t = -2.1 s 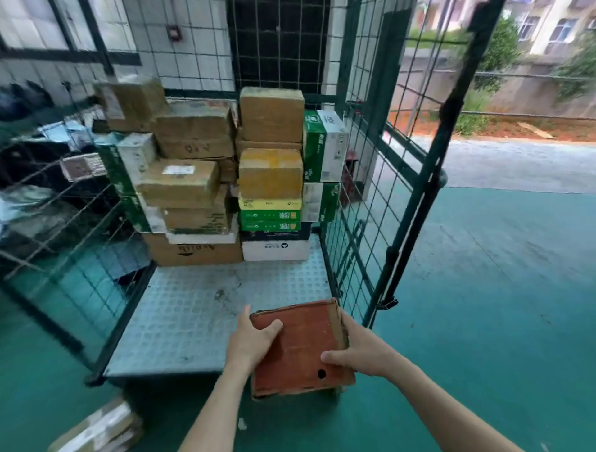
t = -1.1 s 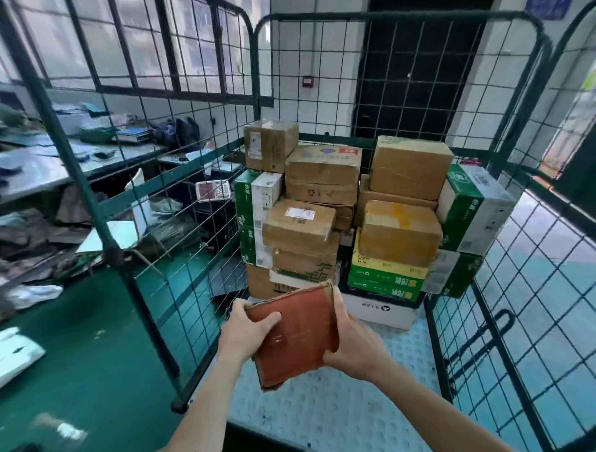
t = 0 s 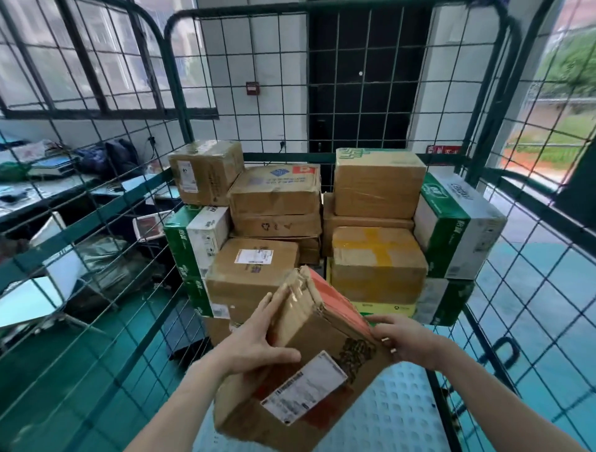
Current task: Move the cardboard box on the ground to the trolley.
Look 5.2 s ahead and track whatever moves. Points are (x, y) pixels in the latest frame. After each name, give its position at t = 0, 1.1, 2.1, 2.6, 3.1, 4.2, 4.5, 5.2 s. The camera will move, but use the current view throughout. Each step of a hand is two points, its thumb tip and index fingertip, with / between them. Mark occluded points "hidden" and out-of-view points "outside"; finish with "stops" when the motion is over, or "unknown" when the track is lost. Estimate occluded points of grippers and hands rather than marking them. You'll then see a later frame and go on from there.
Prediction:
red and brown fruit cardboard box: (300, 363) (232, 228) (225, 180) (254, 168) (251, 162) stops
left hand: (301, 355)/(284, 281) (187, 197)/(212, 210) (180, 170)/(199, 175) (232, 152)/(219, 144) (234, 168)/(226, 151) (226, 254)/(232, 250) (213, 258)/(224, 255) (127, 420)/(147, 405)
right hand: (364, 331)/(354, 323) (238, 224)/(255, 207) (218, 178)/(240, 152) (255, 167)/(267, 147) (256, 162)/(266, 144) (252, 264)/(259, 260) (246, 264)/(250, 255) (211, 405)/(212, 389)

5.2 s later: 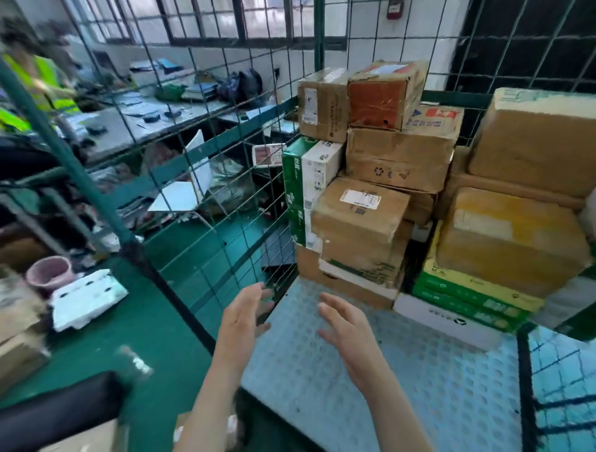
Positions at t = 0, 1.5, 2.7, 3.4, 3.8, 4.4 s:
right hand: (316, 305)/(316, 294) outside outside outside outside (67, 434)/(72, 436)

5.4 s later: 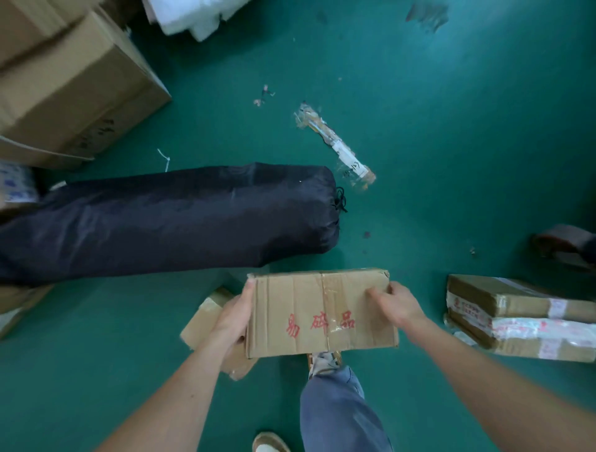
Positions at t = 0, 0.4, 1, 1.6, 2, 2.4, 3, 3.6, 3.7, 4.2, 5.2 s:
long cardboard box with red characters: (321, 312) (375, 379) hidden hidden hidden hidden hidden hidden hidden hidden hidden
left hand: (249, 274)/(262, 296) (285, 281)/(273, 304) unknown
right hand: (374, 285)/(379, 290) (508, 339)/(475, 357) unknown

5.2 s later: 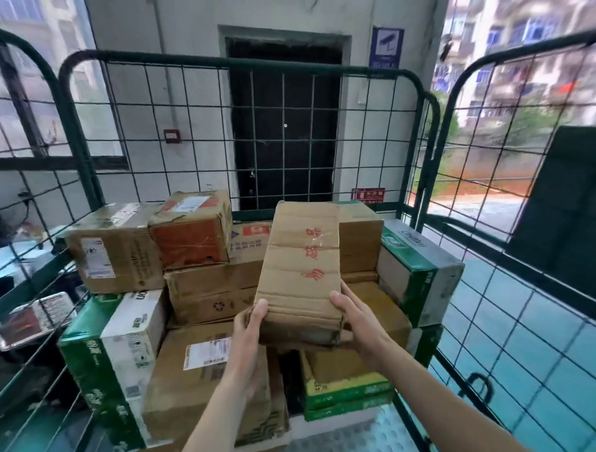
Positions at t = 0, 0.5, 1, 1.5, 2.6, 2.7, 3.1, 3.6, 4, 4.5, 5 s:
long cardboard box with red characters: (301, 272) (297, 235) (430, 207) (436, 229) (417, 215) (418, 215) (427, 222) (427, 222) (427, 222) hidden hidden
left hand: (268, 296)/(264, 302) (273, 264)/(280, 260) (415, 219)/(410, 219) (427, 226)/(416, 233) (413, 216)/(397, 214) (413, 216)/(397, 215) (424, 226)/(423, 230) (515, 323)/(513, 328) outside unknown
right hand: (330, 291)/(331, 278) (330, 246)/(322, 247) (462, 218)/(450, 219) (460, 234)/(458, 224) (444, 235)/(436, 219) (442, 236)/(436, 219) (446, 243)/(449, 228) (554, 371)/(559, 358) outside unknown

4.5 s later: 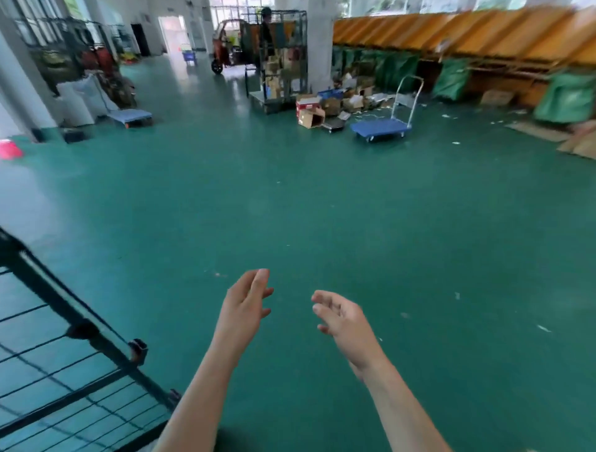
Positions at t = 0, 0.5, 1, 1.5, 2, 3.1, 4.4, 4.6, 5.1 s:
left hand: (262, 272)/(273, 276) (477, 267)/(485, 273) outside outside outside outside outside outside outside
right hand: (315, 307)/(314, 294) (520, 312)/(512, 304) outside outside outside outside outside outside outside

